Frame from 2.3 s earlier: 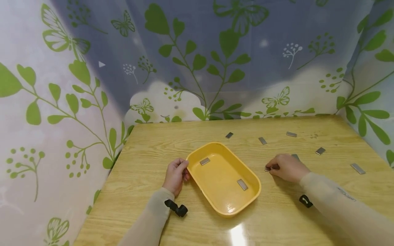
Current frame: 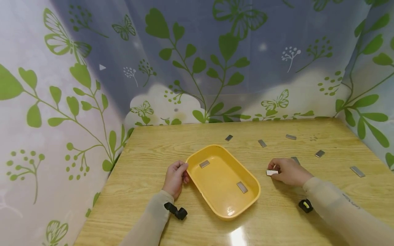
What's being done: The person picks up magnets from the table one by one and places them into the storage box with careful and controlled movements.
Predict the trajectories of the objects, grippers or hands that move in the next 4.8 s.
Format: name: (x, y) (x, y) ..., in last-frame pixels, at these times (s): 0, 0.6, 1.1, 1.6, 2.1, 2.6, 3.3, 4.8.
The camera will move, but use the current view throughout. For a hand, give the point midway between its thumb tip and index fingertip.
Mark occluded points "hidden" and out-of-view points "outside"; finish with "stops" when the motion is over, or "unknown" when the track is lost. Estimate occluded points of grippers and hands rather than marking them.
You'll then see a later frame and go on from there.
flat silver rectangular magnet: (272, 172) (271, 174) (269, 171) (265, 165) (259, 157) (238, 154) (211, 160) (203, 172)
right hand: (266, 171) (266, 173) (264, 171) (262, 165) (256, 157) (236, 155) (210, 162) (204, 170)

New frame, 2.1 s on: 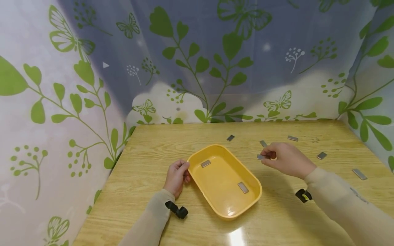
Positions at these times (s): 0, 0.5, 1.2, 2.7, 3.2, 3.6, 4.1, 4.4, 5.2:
flat silver rectangular magnet: (261, 157) (239, 154) (212, 160) (204, 171) (207, 172) (206, 172) (203, 174) (204, 173) (226, 164)
right hand: (258, 158) (238, 155) (212, 161) (205, 169) (205, 172) (205, 171) (206, 171) (206, 171) (211, 155)

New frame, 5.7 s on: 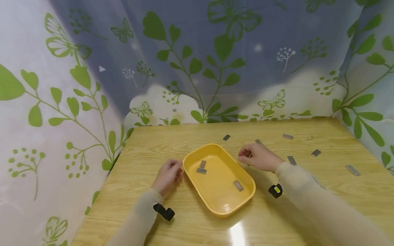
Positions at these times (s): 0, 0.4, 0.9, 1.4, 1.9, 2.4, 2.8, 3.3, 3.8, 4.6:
yellow plastic storage box: (219, 180) (219, 180) (227, 175) stops
left hand: (183, 161) (190, 172) (201, 165) (204, 162) (204, 167) (203, 167) (200, 157) stops
right hand: (236, 157) (231, 160) (242, 162) (245, 167) (246, 171) (245, 170) (246, 162) (246, 161) (256, 144) (255, 140)

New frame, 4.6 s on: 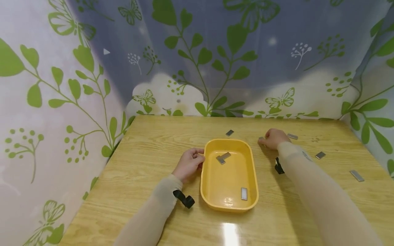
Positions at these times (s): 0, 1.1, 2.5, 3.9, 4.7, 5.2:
flat silver rectangular magnet: (262, 141) (260, 143) (265, 141) (232, 141) (214, 164) (216, 168)
right hand: (259, 138) (259, 144) (261, 141) (229, 144) (214, 164) (216, 168)

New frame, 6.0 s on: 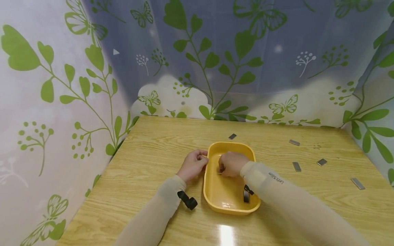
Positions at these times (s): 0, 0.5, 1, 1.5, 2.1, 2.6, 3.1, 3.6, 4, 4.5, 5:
flat silver rectangular magnet: (232, 136) (232, 136) (232, 136) (232, 136) (232, 136) (232, 136) (232, 136) (232, 136) (232, 136) (232, 137) (245, 140)
right hand: (221, 171) (222, 171) (221, 171) (220, 168) (221, 165) (223, 165) (229, 143) (246, 134) (237, 137) (234, 141) (245, 142)

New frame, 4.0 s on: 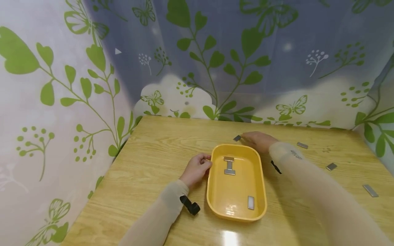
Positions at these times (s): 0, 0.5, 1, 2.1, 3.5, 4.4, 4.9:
flat silver rectangular magnet: (237, 138) (237, 139) (251, 142) (280, 171) (279, 175) stops
left hand: (212, 159) (212, 159) (212, 158) (211, 163) (211, 170) stops
right hand: (242, 139) (239, 142) (250, 144) (273, 171) (274, 172) stops

